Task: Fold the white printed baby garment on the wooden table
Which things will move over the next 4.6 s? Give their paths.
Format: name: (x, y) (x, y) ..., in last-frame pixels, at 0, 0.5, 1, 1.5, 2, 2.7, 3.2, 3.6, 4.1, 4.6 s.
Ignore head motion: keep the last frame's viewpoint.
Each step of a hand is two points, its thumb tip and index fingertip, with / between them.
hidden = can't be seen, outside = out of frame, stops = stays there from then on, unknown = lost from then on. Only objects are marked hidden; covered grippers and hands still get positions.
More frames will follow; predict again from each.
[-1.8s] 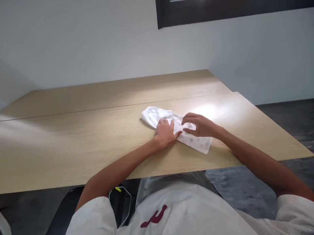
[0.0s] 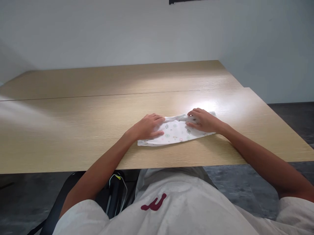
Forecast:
white printed baby garment: (176, 130) (177, 135) (177, 135) (177, 136) (177, 136) (179, 133) (179, 130) (180, 129) (178, 124) (177, 124)
left hand: (164, 132)/(167, 122) (161, 126)/(162, 126) (166, 127)/(169, 127) (168, 130)/(167, 131) (167, 130)/(166, 132) (163, 126)/(169, 120) (159, 120)/(163, 114) (168, 135)/(171, 122) (167, 130)/(169, 119) (178, 134)/(177, 119)
right hand: (187, 124)/(187, 119) (186, 125)/(185, 119) (185, 124)/(187, 123) (188, 124)/(185, 123) (188, 123)/(185, 123) (190, 116)/(195, 120) (198, 108)/(197, 116) (197, 115)/(201, 116) (197, 110)/(200, 112) (176, 132)/(172, 115)

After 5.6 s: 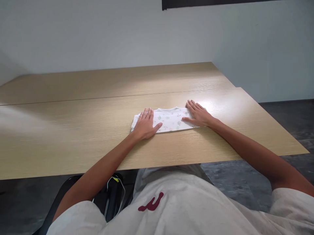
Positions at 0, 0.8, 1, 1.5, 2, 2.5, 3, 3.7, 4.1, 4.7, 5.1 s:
white printed baby garment: (171, 120) (169, 119) (169, 119) (173, 119) (171, 111) (170, 110) (172, 113) (173, 120) stops
left hand: (161, 123)/(153, 110) (152, 118)/(145, 107) (147, 118)/(145, 113) (142, 119)/(143, 118) (140, 108)/(140, 105) (134, 117)/(140, 117) (148, 120)/(153, 119) (170, 129)/(170, 116) (167, 127)/(160, 112) (152, 121)/(146, 109) (149, 132)/(155, 127)
right hand: (182, 118)/(185, 102) (182, 117)/(184, 102) (183, 116)/(184, 105) (199, 114)/(207, 113) (200, 101)/(203, 103) (205, 111)/(203, 110) (209, 113)/(208, 116) (176, 128)/(169, 116) (182, 123)/(179, 108) (185, 119)/(182, 106) (186, 125)/(189, 124)

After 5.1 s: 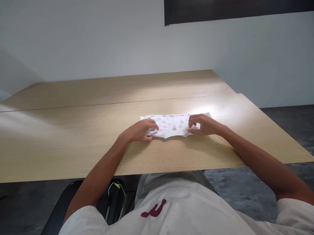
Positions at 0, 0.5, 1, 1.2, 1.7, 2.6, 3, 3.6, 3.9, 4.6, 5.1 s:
white printed baby garment: (174, 125) (175, 125) (176, 127) (176, 129) (179, 132) (175, 106) (181, 119) (173, 118) stops
left hand: (153, 137)/(158, 132) (147, 122)/(148, 116) (147, 125)/(144, 124) (148, 124)/(144, 125) (148, 137)/(143, 134) (141, 110)/(141, 108) (160, 146)/(163, 140) (171, 148)/(171, 148) (165, 147)/(167, 139) (171, 147)/(173, 140) (171, 145)/(172, 140)
right hand: (189, 131)/(192, 130) (199, 119)/(200, 116) (202, 119)/(206, 118) (202, 119)/(210, 119) (203, 120)/(211, 118) (209, 100)/(212, 101) (211, 108)/(208, 106) (184, 88)/(180, 87) (184, 108)/(183, 108) (182, 139)/(178, 141) (176, 140)/(173, 141)

